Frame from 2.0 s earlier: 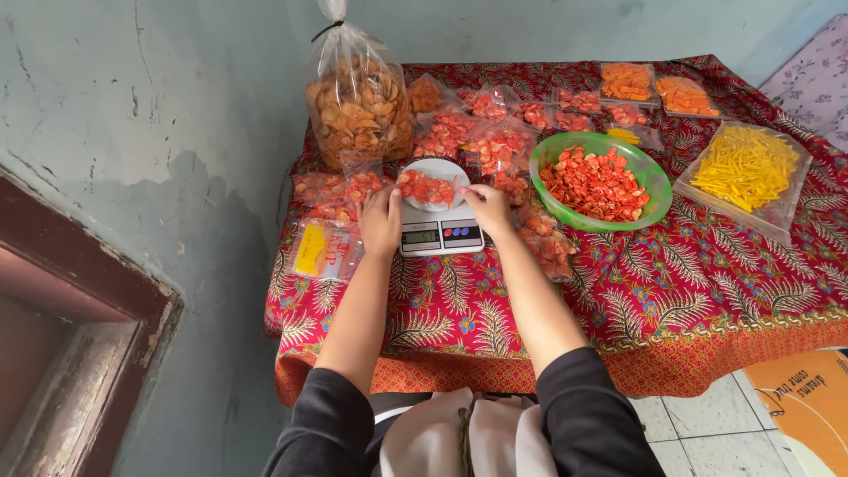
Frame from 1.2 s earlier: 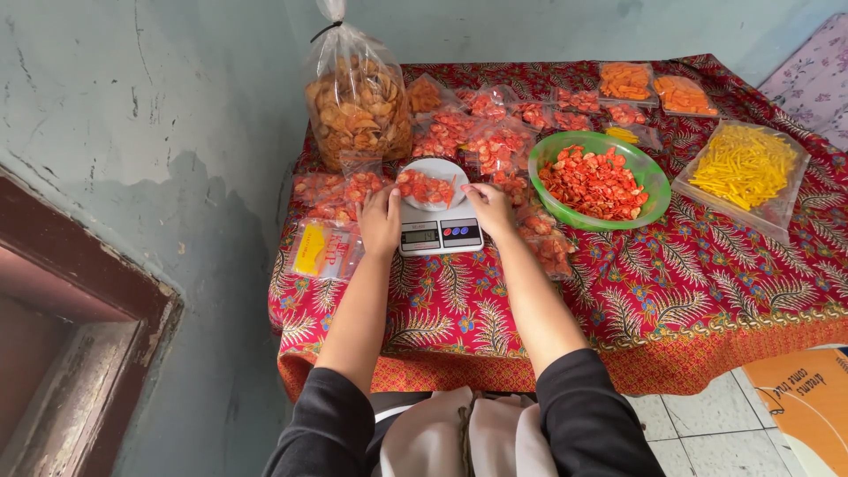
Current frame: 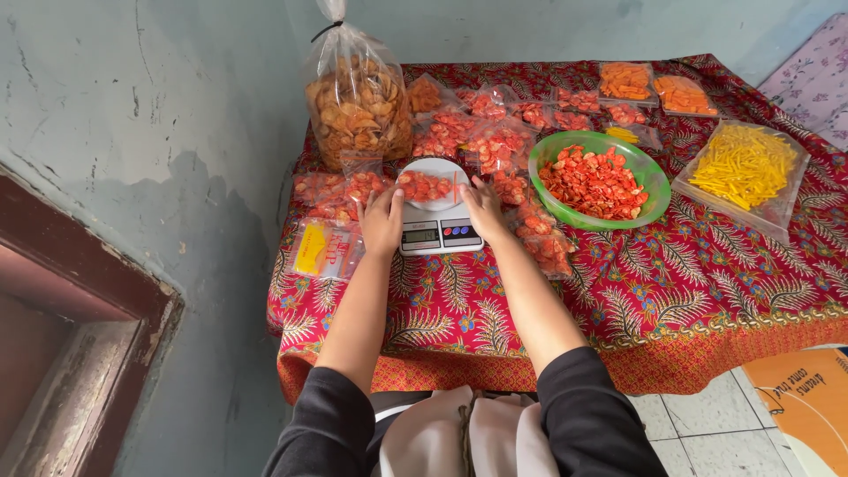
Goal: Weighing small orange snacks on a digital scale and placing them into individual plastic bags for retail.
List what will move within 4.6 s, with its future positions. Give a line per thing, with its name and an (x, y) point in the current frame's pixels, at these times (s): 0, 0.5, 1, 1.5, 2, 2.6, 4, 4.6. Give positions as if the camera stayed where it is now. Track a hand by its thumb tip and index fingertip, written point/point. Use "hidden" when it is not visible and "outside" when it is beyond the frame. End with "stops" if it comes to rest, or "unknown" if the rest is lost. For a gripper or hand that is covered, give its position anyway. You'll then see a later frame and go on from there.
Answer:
pinch of orange-red snack pieces: hidden hidden hidden hidden hidden (552, 174) (478, 182) (466, 187)
right hand: (459, 185)/(464, 184) (466, 180)/(464, 182) (469, 182)/(471, 174) (481, 172)/(488, 153) (547, 191)/(542, 186) (548, 173)/(554, 166) (482, 180)/(487, 169) (470, 184)/(471, 177)

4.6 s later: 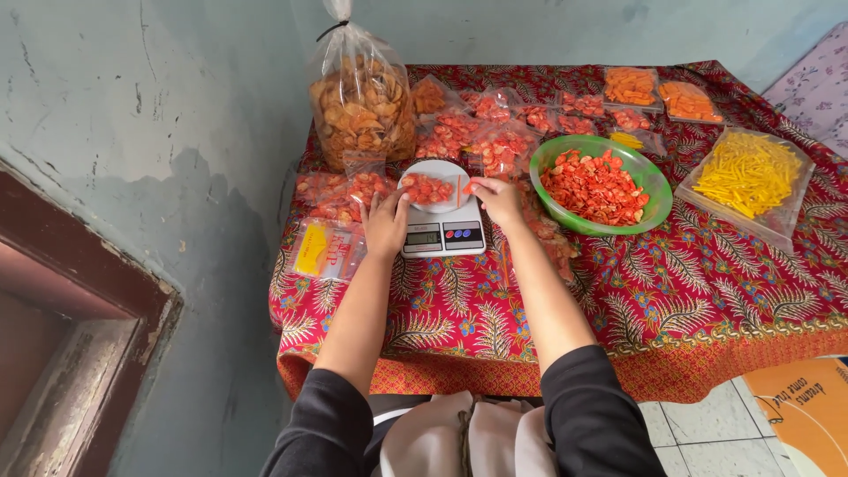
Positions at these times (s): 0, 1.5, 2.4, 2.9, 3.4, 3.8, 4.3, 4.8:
small zip bag of orange-red snacks: (428, 189) (428, 189) (428, 189) (428, 189) (436, 191) (445, 196) (437, 189) (442, 207)
left hand: (407, 194)/(407, 191) (408, 194)/(409, 190) (408, 194)/(407, 190) (437, 209)/(426, 184) (437, 215)/(435, 196) (430, 209)/(434, 195) (429, 201)/(431, 187) (446, 218)/(441, 203)
right hand: (472, 187)/(474, 180) (480, 193)/(477, 189) (452, 232)/(471, 166) (451, 239)/(456, 172) (466, 207)/(461, 195) (468, 189)/(468, 178) (463, 198)/(471, 177) (472, 196)/(481, 171)

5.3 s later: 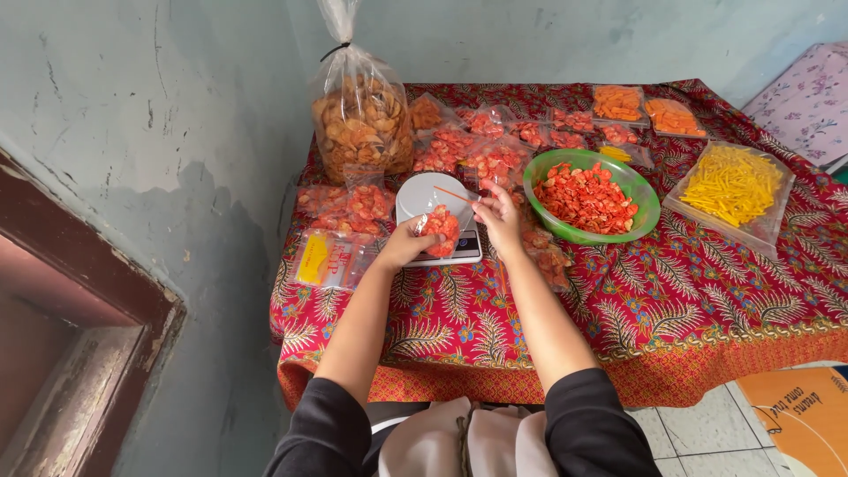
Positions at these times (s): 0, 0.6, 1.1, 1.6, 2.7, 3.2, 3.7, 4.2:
small zip bag of orange-red snacks: (441, 228) (442, 229) (432, 204) (436, 211) (439, 215) stops
left hand: (445, 238)/(441, 217) (443, 240)/(444, 220) (418, 212)/(432, 193) (427, 215)/(441, 200) (428, 215)/(439, 202) stops
right hand: (474, 204)/(485, 181) (474, 209)/(484, 183) (486, 197)/(478, 195) (462, 222)/(459, 229) (456, 227)/(459, 232) (464, 218)/(467, 218) (463, 219)/(465, 220) (467, 215)/(469, 214)

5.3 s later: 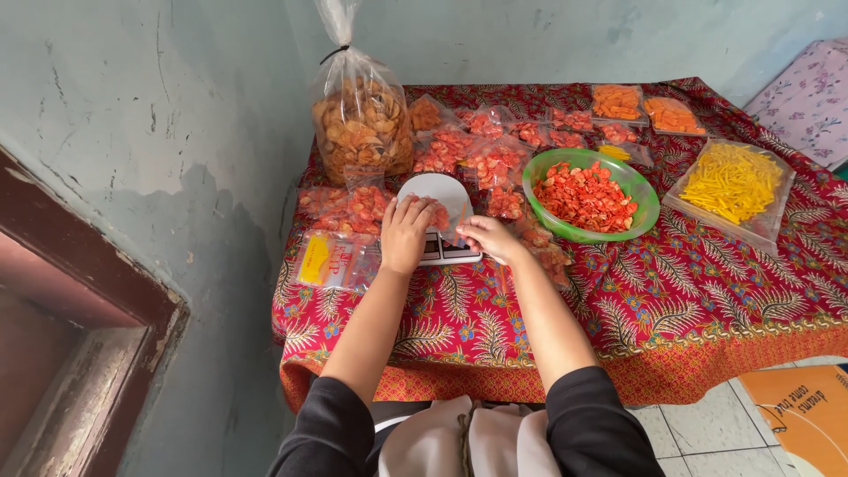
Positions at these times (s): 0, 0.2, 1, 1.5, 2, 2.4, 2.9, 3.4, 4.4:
small zip bag of orange-red snacks: (439, 216) (435, 214) (323, 185) (367, 195) stops
pack of empty zip bags with yellow label: (334, 261) (334, 261) (334, 261) (334, 261) (334, 261) (321, 265) (329, 279) (356, 255) (399, 293)
left hand: (428, 212)/(435, 203) (419, 214)/(423, 200) (353, 203)/(313, 191) (388, 210)/(373, 196) (358, 213)/(354, 202) (364, 236)/(355, 229) (352, 252)/(353, 250) (348, 230)/(349, 228) (393, 269)/(392, 264)
right hand: (460, 230)/(459, 231) (463, 222)/(461, 222) (498, 188)/(481, 196) (527, 185)/(500, 191) (510, 188)/(493, 195) (501, 192)/(488, 197) (488, 198)/(479, 202) (469, 211)/(468, 207) (448, 235)/(446, 229)

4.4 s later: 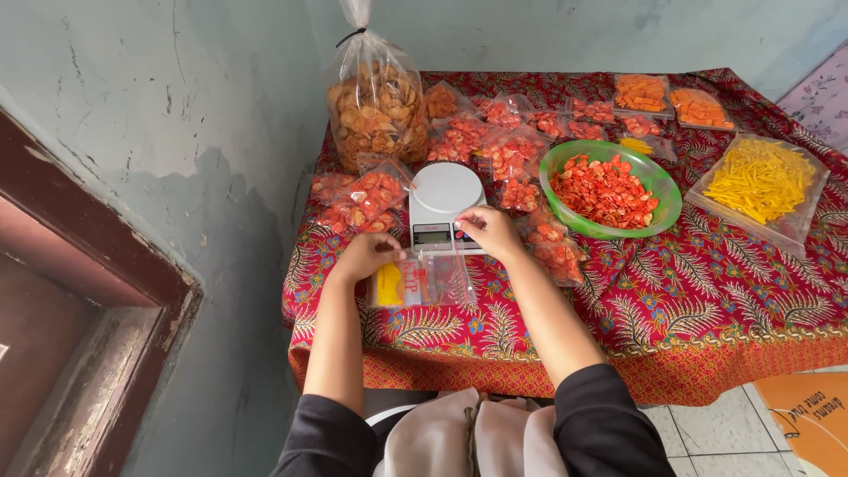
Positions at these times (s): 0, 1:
pack of empty zip bags with yellow label: (408, 282) (371, 216)
single empty clear zip bag: (444, 265) (445, 236)
left hand: (402, 258)/(402, 253) (344, 218)/(340, 213)
right hand: (459, 225)/(458, 219) (424, 266)/(428, 244)

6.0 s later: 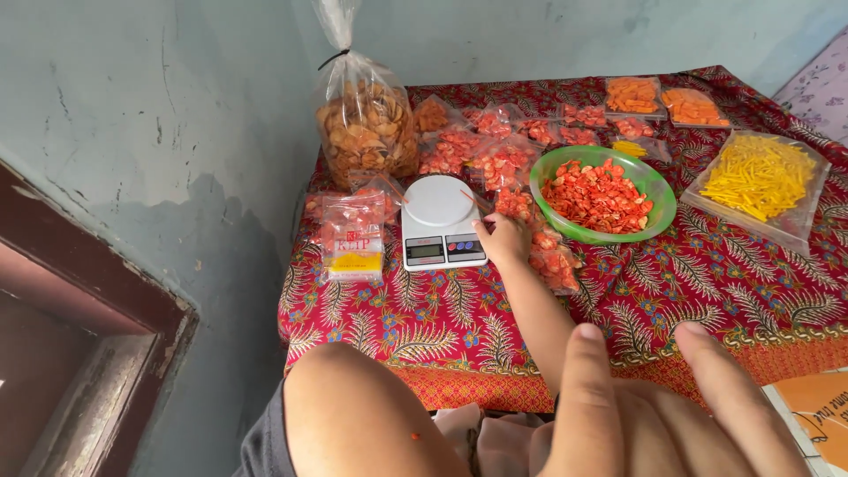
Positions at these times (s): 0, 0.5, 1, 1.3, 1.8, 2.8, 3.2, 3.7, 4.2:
single empty clear zip bag: (454, 208) (460, 201) (446, 204) (458, 203) (476, 203) (434, 227) stops
right hand: (474, 222)/(485, 222) (475, 220)/(482, 226) (469, 212)/(478, 208) (470, 220)/(478, 213) (485, 202)/(489, 199) (444, 222)/(444, 215) stops

